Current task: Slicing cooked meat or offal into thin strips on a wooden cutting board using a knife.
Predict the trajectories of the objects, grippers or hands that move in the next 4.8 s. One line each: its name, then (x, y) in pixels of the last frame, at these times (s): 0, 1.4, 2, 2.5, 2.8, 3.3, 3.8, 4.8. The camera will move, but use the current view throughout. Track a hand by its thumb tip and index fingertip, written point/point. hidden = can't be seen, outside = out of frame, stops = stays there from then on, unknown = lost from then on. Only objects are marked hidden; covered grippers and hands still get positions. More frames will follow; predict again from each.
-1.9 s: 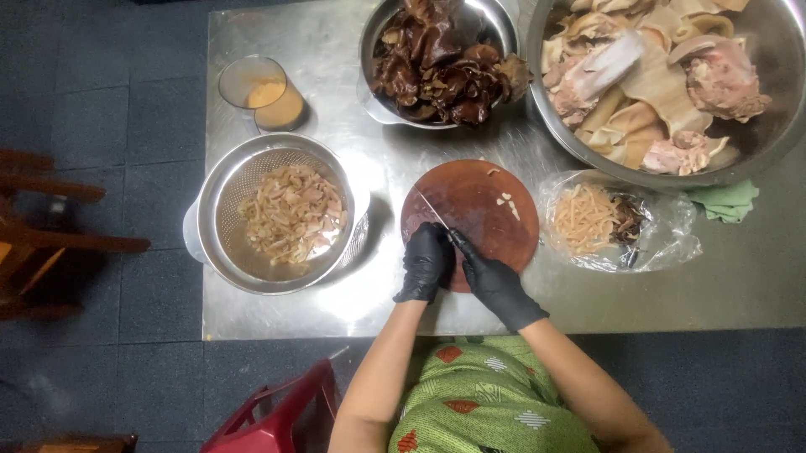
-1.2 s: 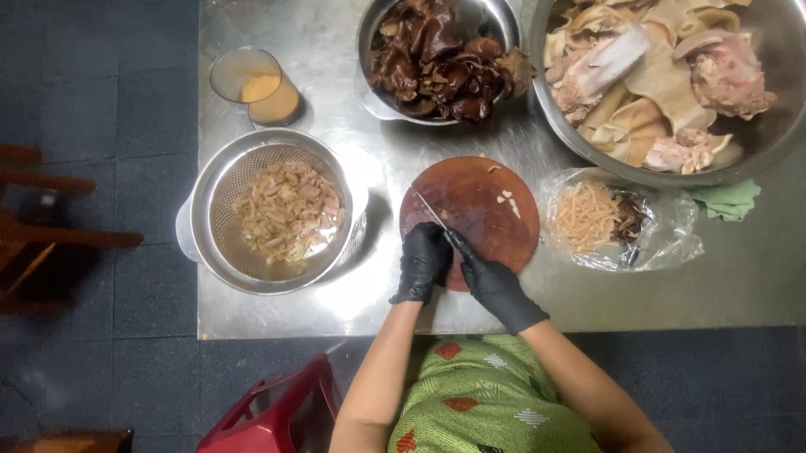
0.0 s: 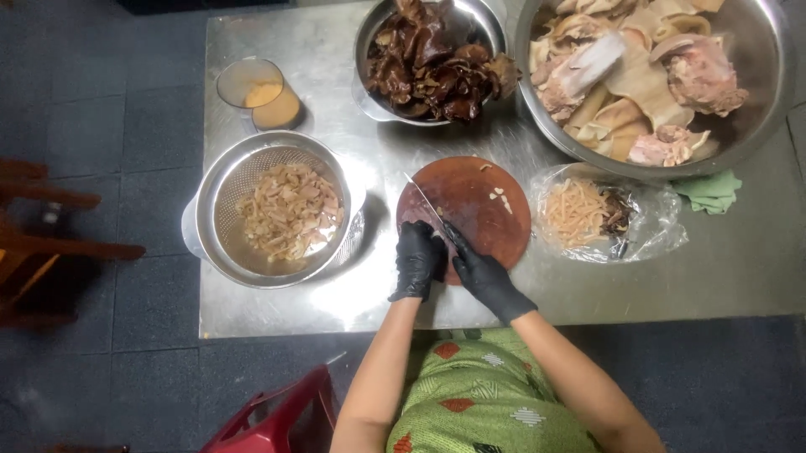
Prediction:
black-handled kitchen knife: (437, 215) (429, 218) (428, 226) (434, 228) (431, 232) (428, 220) (428, 232) (430, 241)
left hand: (440, 237)/(433, 232) (435, 236)/(433, 239) (432, 233)/(431, 238) (424, 233)/(427, 236) (430, 232)/(430, 232) (425, 239)/(423, 240) (429, 237)/(429, 239) (429, 245)/(428, 244)
right hand: (449, 258)/(444, 230) (443, 262)/(439, 229) (447, 269)/(442, 238) (449, 270)/(445, 243) (447, 274)/(444, 249) (440, 267)/(438, 233) (443, 272)/(441, 256) (445, 281)/(443, 255)

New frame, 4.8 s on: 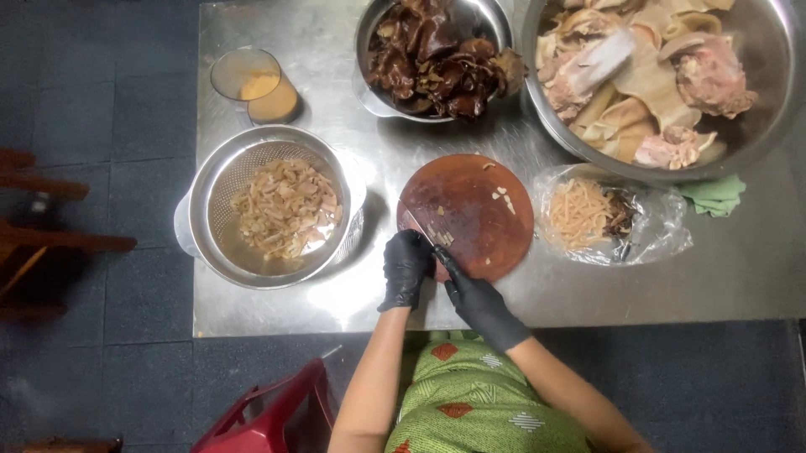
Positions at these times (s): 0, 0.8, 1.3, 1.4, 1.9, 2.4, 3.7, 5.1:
black-handled kitchen knife: (431, 243) (472, 223) (471, 280) (469, 285) (445, 246) (508, 285) (534, 200) (467, 212)
left hand: (429, 247)/(428, 246) (433, 220)/(433, 203) (456, 231)/(444, 205) (446, 231)/(435, 205) (285, 217)/(268, 207) (442, 255)/(436, 237) (325, 222)/(315, 200) (654, 156)/(680, 126)
right hand: (446, 284)/(443, 258) (481, 267)/(486, 237) (461, 294)/(465, 262) (455, 296)/(459, 262) (459, 280)/(455, 252) (532, 327)/(525, 288) (563, 245)/(551, 218) (490, 242)/(485, 245)

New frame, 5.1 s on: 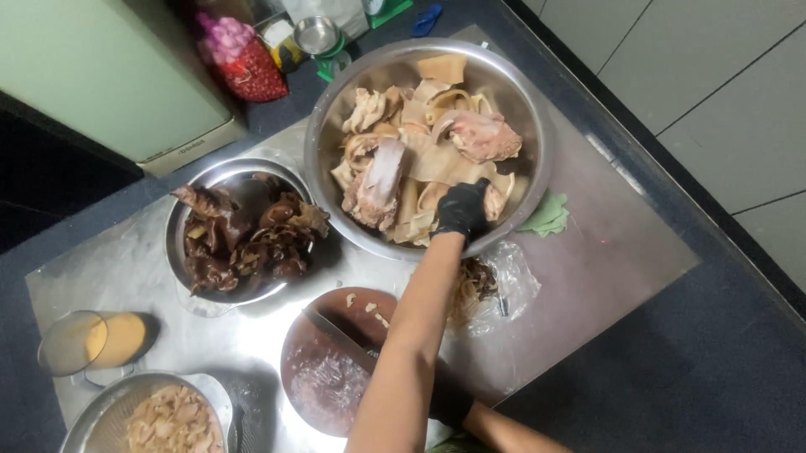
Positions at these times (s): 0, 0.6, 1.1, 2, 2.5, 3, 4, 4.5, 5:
black-handled kitchen knife: (350, 346) (330, 322) (372, 348) (363, 362) (378, 401) (370, 386) (383, 370) (386, 379) (370, 399)
pink chunk of cooked meat: (491, 200) (446, 184) (296, 354) (339, 377) (320, 384) (322, 379) (339, 370) (362, 377) (342, 396)
left hand: (483, 207)/(487, 175) (455, 194)/(445, 173) (326, 354)/(297, 316) (347, 384)/(331, 363) (341, 395)/(335, 380) (333, 384)/(336, 377) (345, 363)/(329, 353) (357, 360)/(350, 347) (342, 374)/(336, 371)
right hand: (385, 363)/(383, 368) (389, 383)/(389, 395) (389, 379)/(386, 345) (395, 406)/(388, 378) (426, 448)/(421, 445) (405, 436)/(407, 430) (415, 434)/(415, 401) (419, 434)/(415, 402) (418, 446)/(415, 424)

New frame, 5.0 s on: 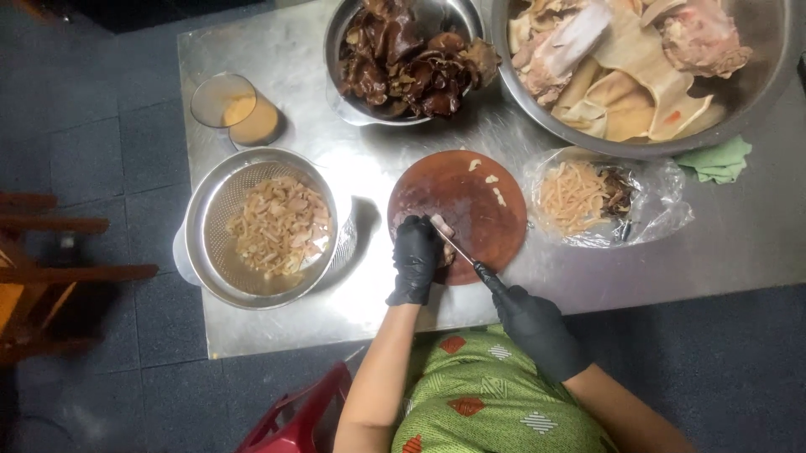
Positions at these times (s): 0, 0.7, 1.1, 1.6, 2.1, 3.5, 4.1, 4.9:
black-handled kitchen knife: (463, 254) (418, 204) (455, 251) (420, 215) (464, 249) (444, 249) (463, 260) (425, 235)
left hand: (442, 225)/(435, 223) (435, 237)/(429, 232) (434, 233)/(428, 233) (436, 235)/(429, 235) (434, 246)/(419, 227) (431, 244)/(427, 242) (435, 249)/(419, 237) (426, 249)/(414, 243)
right hand: (497, 307)/(497, 291) (459, 254)/(429, 229) (491, 302)/(481, 280) (457, 259)/(431, 234) (497, 299)/(484, 270) (470, 299)/(472, 287) (495, 310)/(482, 275) (470, 292)/(459, 263)

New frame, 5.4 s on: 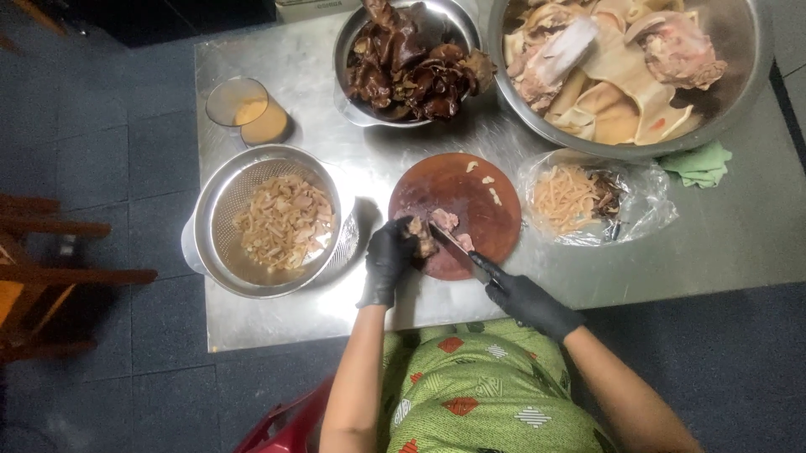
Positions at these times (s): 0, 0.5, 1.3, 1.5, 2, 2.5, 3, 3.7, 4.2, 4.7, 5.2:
black-handled kitchen knife: (462, 248) (456, 259) (437, 237) (456, 252) (453, 263) (414, 233) (470, 269) (422, 238) (438, 255) (416, 239) (436, 247)
pink chunk of cooked meat: (422, 238) (424, 227) (427, 243) (423, 243) (425, 242) (420, 251) (418, 248) (418, 247) (416, 250) (421, 252) (407, 252)
left hand: (421, 238)/(414, 218) (419, 232)/(412, 225) (425, 238)/(412, 233) (426, 241)/(411, 241) (423, 243)/(410, 235) (419, 248)/(409, 239) (415, 252)/(405, 238) (419, 248)/(411, 233) (414, 249)/(406, 238) (430, 258)/(421, 251) (400, 260)/(397, 242)
right hand: (488, 294)/(478, 263) (488, 309)/(476, 278) (461, 280)/(456, 258) (490, 300)/(478, 268) (484, 309)/(474, 280) (449, 278)/(448, 264) (503, 317)/(492, 283) (448, 280)/(437, 252) (476, 301)/(466, 281) (448, 279)/(432, 251) (459, 279)/(450, 251)

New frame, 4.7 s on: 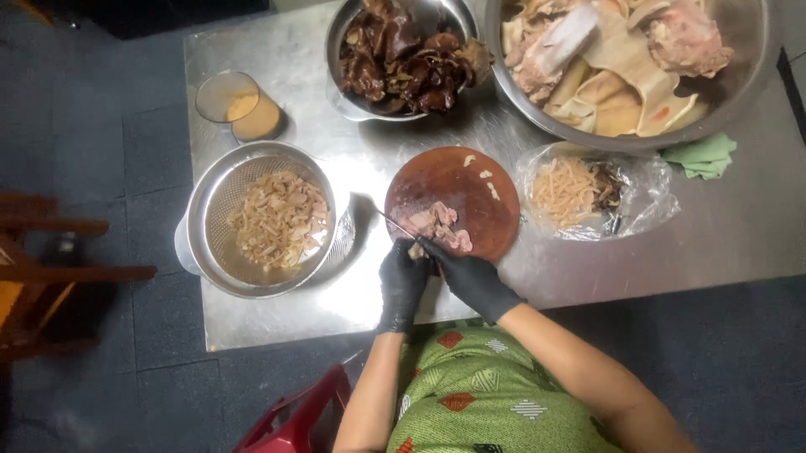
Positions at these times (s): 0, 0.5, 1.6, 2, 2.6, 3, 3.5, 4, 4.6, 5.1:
black-handled kitchen knife: (413, 235) (433, 243) (451, 253) (438, 257) (401, 235) (438, 244) (439, 239) (439, 263) (398, 235) (421, 242)
pink chunk of cooked meat: (418, 248) (403, 249) (416, 239) (415, 240) (411, 252) (403, 240) (411, 231) (408, 238) (401, 249) (387, 250)
left hand: (428, 254)/(419, 248) (397, 257)/(394, 239) (422, 252)/(418, 245) (423, 255)/(422, 255) (403, 257)/(402, 249) (412, 245)/(397, 231) (422, 232)/(409, 231) (415, 243)/(405, 246) (406, 245)/(401, 246) (384, 251)/(379, 237)
right hand: (446, 275)/(429, 248) (457, 276)/(448, 248) (486, 299)/(477, 275) (478, 296)/(463, 267) (427, 273)/(408, 238) (464, 281)/(454, 253) (463, 286)/(460, 259) (465, 305)/(460, 278) (433, 280)/(408, 259) (446, 282)/(439, 260)

